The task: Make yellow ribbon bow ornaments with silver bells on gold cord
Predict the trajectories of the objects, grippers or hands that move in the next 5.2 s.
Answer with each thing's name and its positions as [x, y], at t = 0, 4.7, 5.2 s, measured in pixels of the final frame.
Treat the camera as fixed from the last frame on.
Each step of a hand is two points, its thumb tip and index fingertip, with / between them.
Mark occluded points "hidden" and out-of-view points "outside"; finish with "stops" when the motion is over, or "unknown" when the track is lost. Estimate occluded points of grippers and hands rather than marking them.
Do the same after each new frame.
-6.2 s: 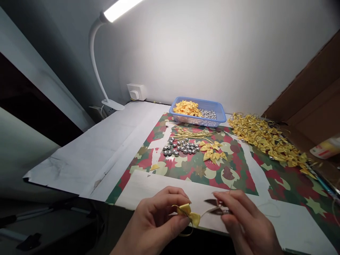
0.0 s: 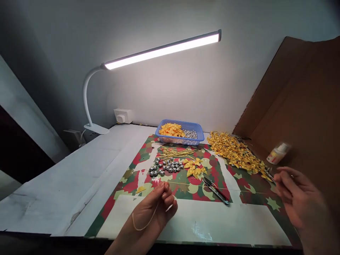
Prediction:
right hand: [281, 169]/[282, 170] [211, 166]/[210, 167] [206, 174]/[209, 180]

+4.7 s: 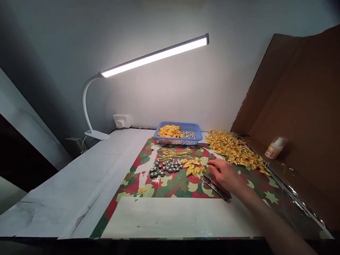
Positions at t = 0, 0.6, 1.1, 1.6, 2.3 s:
yellow ribbon bow: [202, 169] [204, 174] [183, 222] [182, 213] [183, 215]
right hand: [209, 165]/[208, 165] [203, 172]/[207, 178] [187, 208]/[187, 215] [185, 205]/[186, 224] [193, 200]/[188, 221]

